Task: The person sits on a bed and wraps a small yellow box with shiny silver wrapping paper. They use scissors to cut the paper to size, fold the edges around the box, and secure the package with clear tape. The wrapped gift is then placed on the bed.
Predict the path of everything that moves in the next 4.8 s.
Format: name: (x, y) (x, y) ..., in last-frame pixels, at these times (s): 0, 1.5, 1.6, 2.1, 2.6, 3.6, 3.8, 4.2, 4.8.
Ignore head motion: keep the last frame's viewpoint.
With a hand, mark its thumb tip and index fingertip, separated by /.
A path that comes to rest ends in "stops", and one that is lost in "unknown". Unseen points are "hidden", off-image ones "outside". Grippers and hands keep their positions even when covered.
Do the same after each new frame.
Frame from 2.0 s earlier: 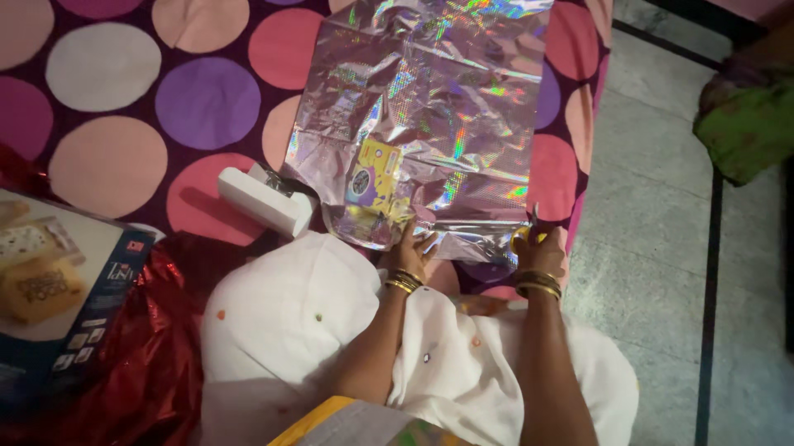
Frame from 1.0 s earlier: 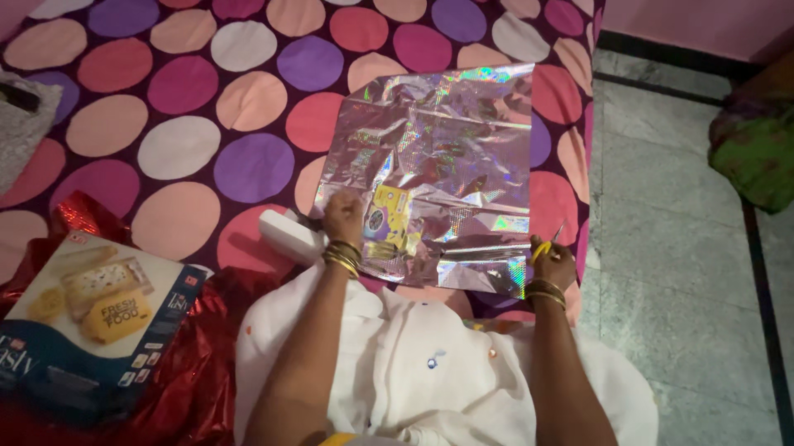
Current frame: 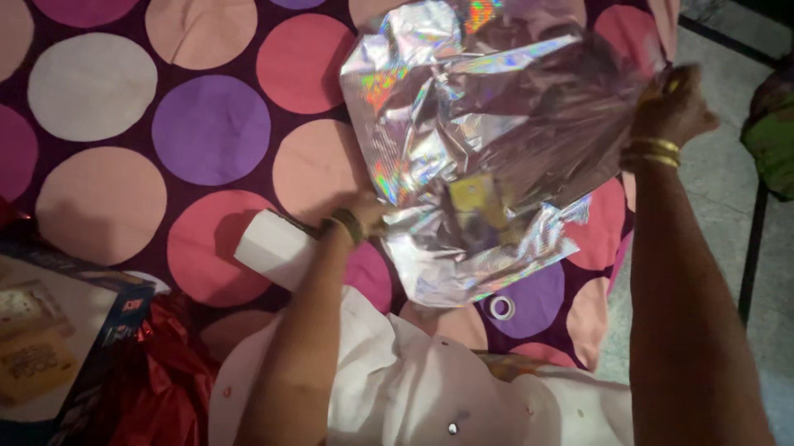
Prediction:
shiny silver wrapping paper: (484, 136) (419, 152) (414, 146) (413, 132) (414, 134) (437, 140) (429, 162) stops
yellow-handled scissors: (670, 82) (604, 137) (628, 109) (591, 179) (597, 185) (534, 280) (535, 283) (501, 298) (457, 301)
left hand: (390, 220)/(398, 209) (281, 153)/(286, 154) (276, 163)/(283, 167) (271, 151)/(259, 161) (275, 158)/(249, 152) (335, 190)/(296, 191) (399, 227)/(392, 214) (434, 260)/(433, 255) (454, 306)/(449, 294)
right hand: (663, 87)/(670, 85) (591, 139)/(600, 136) (603, 96)/(607, 99) (568, 180)/(594, 178) (598, 192)/(601, 185) (533, 278)/(542, 268) (536, 280)/(531, 275) (521, 307)/(521, 305) (495, 314)/(496, 316)

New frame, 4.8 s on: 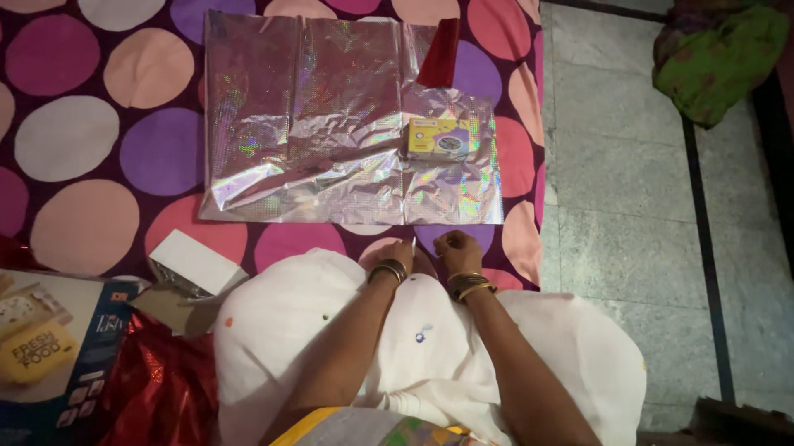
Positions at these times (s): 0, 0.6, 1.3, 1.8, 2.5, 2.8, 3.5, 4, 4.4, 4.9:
yellow-handled scissors: (413, 250) (412, 235) (427, 239) (418, 236) (417, 234) (419, 234) (420, 232) (419, 230) (420, 224) (421, 236)
left hand: (412, 254)/(406, 247) (405, 215)/(400, 219) (398, 206)/(402, 212) (401, 203)/(412, 208) (402, 203)/(406, 203) (405, 202)/(413, 206) (408, 203)/(414, 205) (407, 206)/(416, 208) (409, 207)/(420, 211) (402, 206)/(410, 209)
right hand: (437, 239)/(439, 242) (417, 248)/(419, 232) (426, 233)/(426, 240) (418, 233)/(415, 237) (417, 229)/(414, 234) (419, 230)/(415, 234) (420, 228)/(418, 232) (420, 227)/(419, 231) (420, 220)/(419, 227) (426, 228)/(421, 237)

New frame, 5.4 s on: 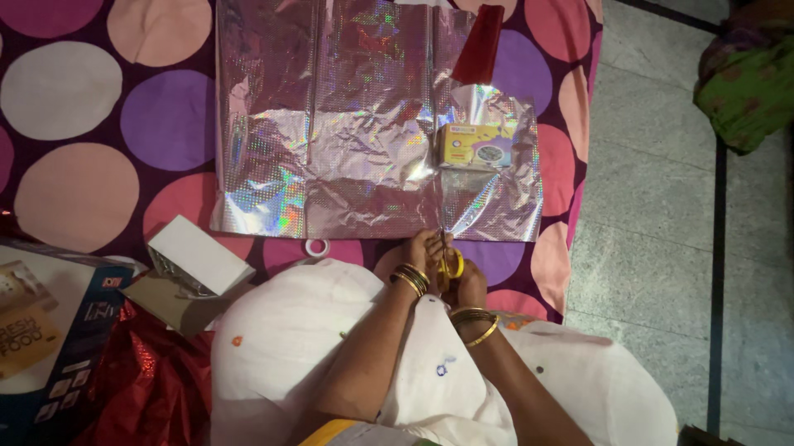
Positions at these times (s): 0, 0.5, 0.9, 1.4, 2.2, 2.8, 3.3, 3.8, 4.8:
yellow-handled scissors: (449, 259) (448, 254) (447, 252) (444, 248) (442, 240) (440, 236) stops
right hand: (458, 257)/(450, 262) (451, 253)/(448, 256) (448, 245)/(446, 255) (447, 246)/(444, 249) (446, 236)/(444, 245) (449, 232)/(442, 239) (448, 230)/(443, 234) (448, 231)/(436, 241) (448, 227)/(441, 236)

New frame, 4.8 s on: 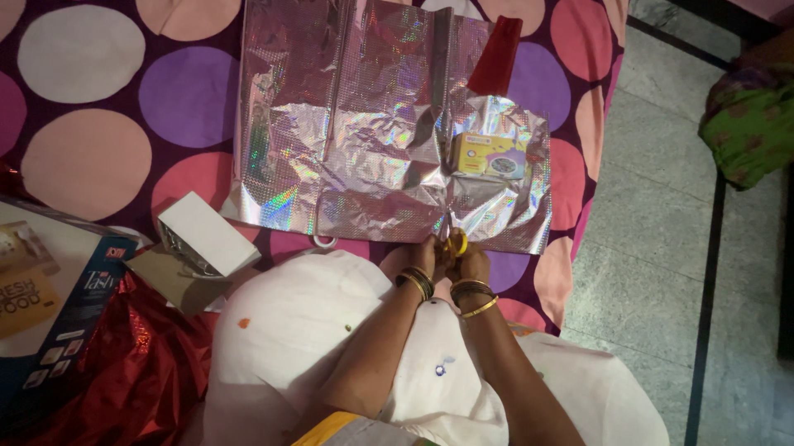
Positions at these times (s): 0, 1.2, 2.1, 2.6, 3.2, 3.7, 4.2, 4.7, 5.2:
yellow-handled scissors: (455, 239) hidden (479, 296) stops
small roll of clear tape: (324, 240) hidden hidden (461, 248) (454, 295) (461, 292) (473, 282) stops
left hand: (435, 232)/(445, 241) (309, 224)/(310, 224) (337, 240)/(342, 235) (477, 258)/(480, 227) (462, 319)/(470, 281) (468, 308)/(473, 277) (486, 312)/(490, 273) (483, 314)/(488, 273) (480, 309)/(486, 269)
right hand: (463, 233)/(455, 242) (487, 297)/(498, 284) (473, 261)/(482, 253) (517, 277)/(512, 275) (475, 308)/(473, 298) (478, 314)/(481, 297) (488, 300)/(492, 292) stops

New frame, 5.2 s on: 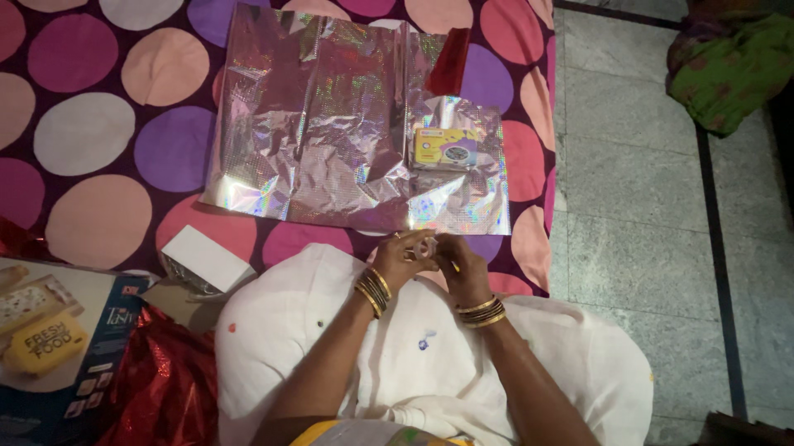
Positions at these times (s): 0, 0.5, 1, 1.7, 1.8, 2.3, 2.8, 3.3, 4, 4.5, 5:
small roll of clear tape: (426, 248) (423, 246) (422, 247) (422, 247) (424, 250) (426, 251) (423, 250) (423, 252) (417, 250) (256, 221) (218, 270)
left hand: (435, 267)/(433, 230) (436, 267)/(434, 230) (436, 267)/(434, 230) (435, 266)/(432, 230) (436, 264)/(435, 229) (437, 264)/(434, 229) (434, 261)/(428, 227) (435, 268)/(432, 235) (428, 258)/(427, 242) (284, 229)/(268, 209) (196, 298)/(162, 275)
right hand: (438, 255)/(438, 245) (438, 255)/(435, 246) (436, 253)/(439, 248) (441, 256)/(440, 241) (447, 253)/(443, 243) (442, 258)/(442, 250) (445, 253)/(446, 232) (443, 250)/(443, 247) (453, 248)/(460, 224) (488, 241)/(503, 220) (485, 243)/(493, 229)

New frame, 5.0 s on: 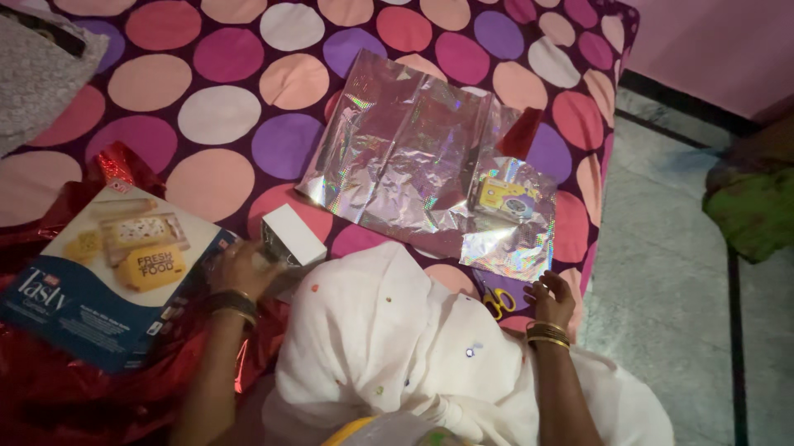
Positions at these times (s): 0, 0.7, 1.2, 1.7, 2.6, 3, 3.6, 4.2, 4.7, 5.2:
shiny silver wrapping paper: (428, 167) (428, 167) (407, 160) (413, 162) (424, 173) (424, 173) (424, 173) (425, 171) (416, 169) (420, 167)
small yellow box: (505, 201) (505, 201) (505, 201) (505, 201) (536, 189) (580, 154) (490, 313) (500, 303) (509, 294) (509, 294)
small roll of clear tape: (315, 246) (256, 294) stops
blue-handled scissors: hidden (561, 118) (534, 113) (577, 137) (645, 156) (710, 102) (608, 242) (515, 223) (485, 196) (474, 202)
left hand: (284, 267)/(261, 241) (461, 188)/(460, 178) (432, 206)/(433, 202) (429, 235)/(422, 234) (520, 200)/(525, 167) (568, 179)/(561, 139) (476, 318)/(466, 285) (449, 246)/(455, 251) (452, 246)/(471, 250) (459, 239)/(478, 241)
right hand: (537, 283)/(546, 272) (581, 221)/(585, 217) (556, 148)/(548, 135) (579, 214)/(572, 199) (591, 242)/(586, 242) (632, 231)/(623, 232) (551, 267)/(546, 269) (493, 265)/(481, 281) (479, 250)/(468, 257) (477, 258)/(471, 264)

